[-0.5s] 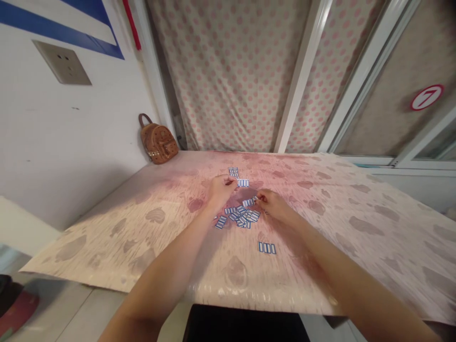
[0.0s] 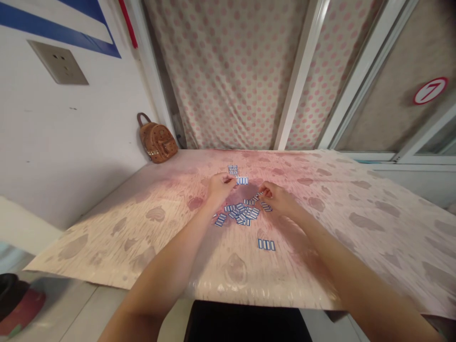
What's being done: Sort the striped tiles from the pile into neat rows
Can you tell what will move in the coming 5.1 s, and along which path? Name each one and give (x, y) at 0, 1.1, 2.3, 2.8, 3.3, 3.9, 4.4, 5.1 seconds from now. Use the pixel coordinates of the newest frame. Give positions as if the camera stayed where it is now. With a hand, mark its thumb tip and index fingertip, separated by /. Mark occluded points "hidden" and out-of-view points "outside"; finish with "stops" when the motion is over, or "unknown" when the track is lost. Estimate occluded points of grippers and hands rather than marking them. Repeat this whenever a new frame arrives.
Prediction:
blue-and-white striped tile: (242, 181) (251, 185) (254, 185) (256, 187) (224, 176) (237, 185) stops
blue-and-white striped tile: (256, 198) (258, 185) (258, 185) (259, 187) (261, 193) stops
left hand: (235, 181)/(237, 182) (246, 185)/(248, 185) (249, 186)/(250, 187) (251, 186)/(251, 187) (220, 177)/(221, 179) (232, 186)/(231, 187) (230, 186)/(226, 187) (247, 167)/(249, 177)
right hand: (260, 199)/(259, 197) (260, 188)/(259, 197) (259, 190)/(262, 191) (259, 192)/(252, 183) (267, 185)/(266, 176) stops

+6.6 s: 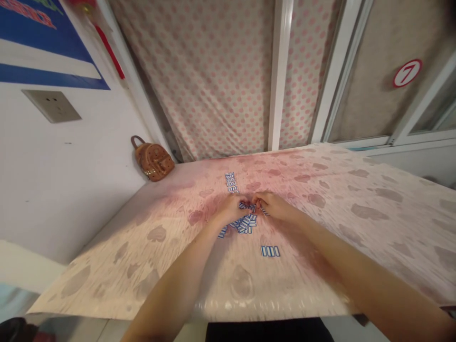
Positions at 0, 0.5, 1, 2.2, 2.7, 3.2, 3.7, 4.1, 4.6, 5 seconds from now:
blue-and-white striped tile: (253, 206) (253, 206) (251, 197) (248, 194) (251, 195) (251, 195) (251, 193) (242, 190) (241, 190) (246, 190)
blue-and-white striped tile: hidden hidden hidden hidden hidden hidden hidden (260, 196) (260, 193) (254, 187)
left hand: (250, 210)/(251, 206) (248, 209)/(248, 205) (251, 198)/(245, 200) (243, 195)/(246, 198) (249, 195)/(249, 200) (249, 196)/(250, 201) (249, 194)/(249, 198) (236, 191)/(239, 194) (236, 192)/(239, 194) (241, 192)/(245, 194)
right hand: (263, 203)/(254, 206) (262, 202)/(252, 202) (255, 196)/(256, 200) (255, 196)/(259, 202) (256, 197)/(262, 203) (255, 198)/(261, 203) (255, 199)/(249, 191) (266, 192)/(265, 189) (266, 189)/(262, 191) (262, 186)/(263, 190)

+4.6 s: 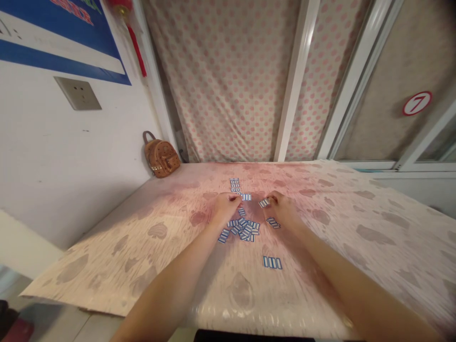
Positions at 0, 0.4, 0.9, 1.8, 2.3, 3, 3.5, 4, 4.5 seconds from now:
blue-and-white striped tile: (246, 197) (251, 197) (255, 199) (256, 199) (255, 199) (254, 197) (237, 187) (239, 188) (251, 195)
blue-and-white striped tile: (264, 202) (260, 196) (258, 199) (257, 199) (257, 199) (255, 197) (238, 187) (240, 188) (252, 195)
blue-and-white striped tile: (242, 212) (242, 212) (242, 212) (242, 212) (242, 212) (242, 212) (241, 210) (246, 206) (258, 195)
left hand: (241, 198)/(244, 201) (246, 198)/(250, 202) (250, 200)/(254, 203) (253, 200)/(255, 204) (251, 198)/(253, 202) (250, 195)/(250, 199) (232, 187)/(235, 193) (234, 188)/(238, 194) (247, 193)/(250, 198)
right hand: (271, 199)/(266, 201) (269, 195)/(269, 200) (265, 198)/(265, 202) (263, 198)/(264, 202) (257, 204)/(252, 193) (257, 202)/(254, 194) (247, 213)/(240, 208) (251, 204)/(250, 207) (261, 197)/(261, 205)

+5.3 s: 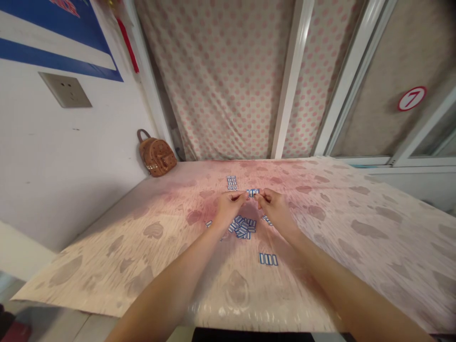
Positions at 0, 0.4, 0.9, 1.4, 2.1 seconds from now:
blue-and-white striped tile: (254, 192) (254, 193) (252, 192) (251, 192) (245, 191)
left hand: (249, 193)/(251, 197) (247, 193)/(250, 198) (247, 192)/(249, 195) (248, 192)/(249, 194) (238, 191)/(238, 192)
right hand: (257, 195)/(259, 204) (255, 196)/(257, 191) (252, 196)/(248, 187) (257, 192)/(255, 195) (259, 191)/(258, 196)

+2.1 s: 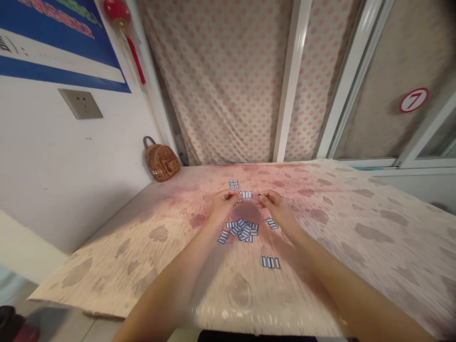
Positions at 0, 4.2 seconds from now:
left hand: (240, 194)/(240, 195) (269, 192)/(265, 191)
right hand: (260, 195)/(260, 199) (280, 190)/(276, 192)

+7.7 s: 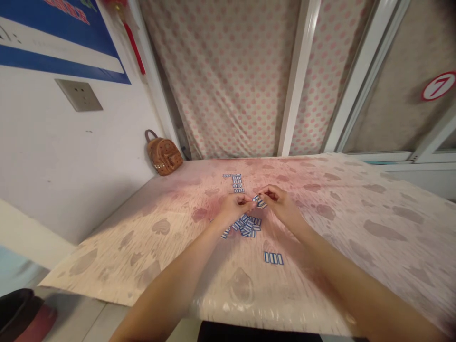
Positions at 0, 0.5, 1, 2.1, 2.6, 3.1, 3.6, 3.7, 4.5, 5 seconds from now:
blue-and-white striped tile: (259, 200) (249, 192) (254, 198) (241, 194) (240, 194) (238, 195) stops
blue-and-white striped tile: (261, 204) (269, 196) (262, 206) hidden hidden hidden hidden hidden hidden hidden
left hand: (261, 203)/(253, 207) (251, 195)/(248, 199) (258, 203)/(252, 203) (239, 194)/(238, 191) (237, 193)/(237, 189) (233, 194)/(237, 191) (234, 195)/(235, 191) (233, 195)/(234, 191) (234, 194)/(237, 191) (235, 195)/(238, 193)
right hand: (261, 195)/(260, 197) (267, 191)/(269, 193) (258, 199)/(259, 202) (255, 220)/(256, 214) (255, 222)/(253, 221) (253, 216)/(255, 213) (251, 220)/(251, 219) (254, 215)/(252, 214) (249, 223)/(245, 218) (250, 224)/(248, 222)

